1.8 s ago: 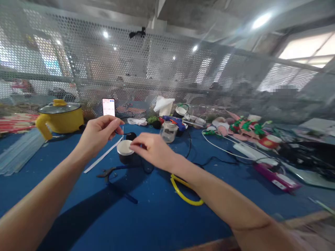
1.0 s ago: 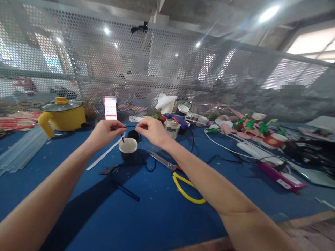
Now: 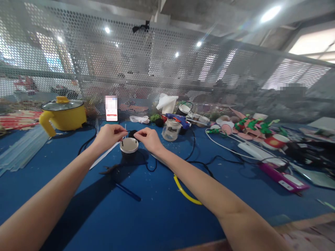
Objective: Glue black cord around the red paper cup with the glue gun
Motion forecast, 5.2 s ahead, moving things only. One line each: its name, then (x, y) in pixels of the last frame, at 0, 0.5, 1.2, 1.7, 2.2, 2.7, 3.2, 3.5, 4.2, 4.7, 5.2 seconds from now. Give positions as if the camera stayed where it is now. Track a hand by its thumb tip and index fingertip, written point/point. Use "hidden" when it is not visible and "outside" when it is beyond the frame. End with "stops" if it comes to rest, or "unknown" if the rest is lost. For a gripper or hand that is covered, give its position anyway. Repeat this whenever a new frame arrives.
black cord-wrapped paper cup: (129, 150) (129, 150) (129, 150) (130, 148) (139, 150) (164, 179) (166, 187) (165, 188) (164, 179) (155, 155) (156, 148)
short black cord handle: (129, 132) (129, 133) (130, 133) (130, 133) (141, 132) (175, 154) (179, 160) (180, 161) (179, 159) (168, 141) (170, 136)
left hand: (127, 133)/(127, 135) (128, 135)/(127, 137) (127, 135)/(127, 137) (133, 154)/(129, 133) (138, 158)/(142, 138) (144, 194)/(167, 165) (146, 198)/(174, 170) (146, 193)/(174, 170) (148, 197)/(175, 169) (156, 178)/(158, 144) (154, 169)/(153, 132)
right hand: (134, 134)/(134, 136) (135, 136)/(134, 138) (136, 137)/(135, 138) (138, 136)/(137, 138) (152, 137)/(149, 140) (160, 163)/(154, 148) (160, 167)/(158, 165) (162, 165)/(159, 164) (165, 160)/(161, 161) (172, 143)/(169, 140) (167, 169)/(162, 162)

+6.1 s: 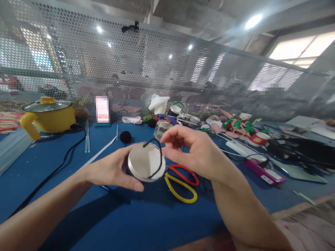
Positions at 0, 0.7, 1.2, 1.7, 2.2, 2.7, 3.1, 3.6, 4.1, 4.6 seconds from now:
black cord-wrapped paper cup: (146, 162) (151, 177) (147, 165) (142, 152) (142, 153) (144, 157) (150, 173) (154, 159) stops
short black cord handle: (160, 147) (166, 160) (159, 152) (154, 141) (155, 143) (156, 145) (164, 162) (162, 154) (160, 156) (160, 156)
left hand: (144, 189)/(155, 154) (144, 207)/(159, 174) (144, 192)/(156, 158) (143, 174)/(144, 136) (144, 174)/(144, 136) (143, 183)/(148, 146) (145, 197)/(151, 158) (148, 175)/(148, 165) (149, 171)/(146, 173) (149, 172)/(147, 175)
right hand: (162, 152)/(161, 145) (157, 159)/(152, 161) (158, 152)/(153, 143) (153, 176)/(146, 164) (152, 172)/(150, 171) (162, 151)/(162, 143) (151, 156)/(152, 157) (161, 145)/(161, 148) stops

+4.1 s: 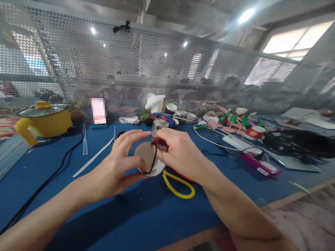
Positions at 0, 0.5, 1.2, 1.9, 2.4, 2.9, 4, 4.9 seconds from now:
black cord-wrapped paper cup: (149, 160) (149, 160) (144, 151) (145, 153) (145, 154) (145, 155) (145, 155) (143, 153)
short black cord handle: (155, 155) (155, 155) (149, 148) (148, 149) (148, 151) (149, 151) (150, 151) (152, 146)
left hand: (145, 171)/(143, 173) (145, 172)/(143, 175) (142, 162)/(140, 163) (142, 163)/(140, 166) (141, 165)/(139, 167) (142, 165)/(140, 168) (142, 165)/(141, 170) (150, 171)/(143, 129)
right hand: (155, 145)/(156, 148) (155, 145)/(156, 149) (148, 142)/(149, 141) (148, 141)/(148, 143) (148, 142)/(149, 144) (149, 142)/(150, 144) (149, 142)/(153, 146) (147, 144)/(148, 141)

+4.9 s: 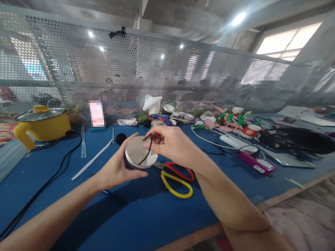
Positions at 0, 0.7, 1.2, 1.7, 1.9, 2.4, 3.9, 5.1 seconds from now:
black cord-wrapped paper cup: (140, 154) (142, 159) (137, 163) (136, 160) (135, 158) (132, 146) (140, 154) (143, 162)
short black cord handle: (150, 147) (157, 150) (130, 128) (133, 121) (132, 119) (136, 129) (151, 137) (153, 149)
left hand: (148, 172)/(141, 130) (145, 173)/(134, 128) (140, 195)/(154, 145) (137, 177)/(154, 156) (138, 169)/(153, 151) (143, 156)/(136, 137) (152, 172)/(144, 139) (151, 181)/(149, 148)
right hand: (145, 145)/(146, 142) (153, 133)/(152, 129) (143, 135)/(146, 136) (141, 135)/(146, 137) (145, 128)/(150, 134) (139, 153)/(139, 140) (152, 137)/(149, 130) (147, 146)/(146, 148)

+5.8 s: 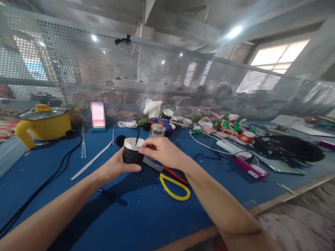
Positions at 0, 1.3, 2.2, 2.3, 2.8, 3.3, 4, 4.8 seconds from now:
black cord-wrapped paper cup: (134, 153) (170, 136) stops
white tissue: (152, 106) (152, 106) (152, 106) (152, 106) (150, 106) (141, 117) (130, 131) (130, 131)
left hand: (142, 167)/(140, 149) (127, 143)/(124, 142) unknown
right hand: (139, 150)/(141, 155) (172, 138)/(173, 135) (184, 132)/(180, 131) (186, 129)/(181, 128) (157, 105)/(157, 102) unknown

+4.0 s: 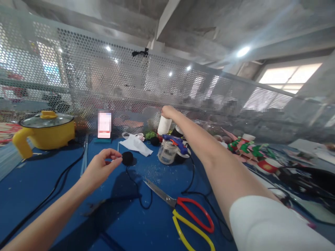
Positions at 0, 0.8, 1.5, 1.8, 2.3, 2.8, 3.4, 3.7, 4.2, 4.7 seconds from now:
red paper cup: hidden (167, 109) (149, 209) (152, 222) (148, 224) (144, 195) (134, 185) (131, 184) (136, 186) (133, 180)
blue glue gun: (176, 142) (176, 142) (176, 142) (176, 142) (178, 142) (180, 137) (183, 180) (176, 186) (181, 184) (176, 189)
left hand: (124, 159)/(121, 157) (123, 160)/(123, 158) (153, 221)/(144, 216) (155, 229)/(144, 238) (145, 235)/(149, 233) (144, 197)/(147, 193) (138, 183)/(136, 182) (136, 180)/(134, 180) (139, 183)/(137, 183) (135, 175)/(133, 175)
right hand: (158, 116)/(160, 113) (167, 109)/(168, 106) (155, 185)/(148, 177) (167, 174)/(169, 178) (177, 137)/(176, 143) (180, 140)/(180, 144) (174, 193)/(173, 195) (171, 201)/(174, 202) (174, 199)/(175, 202) (170, 200)/(181, 213)

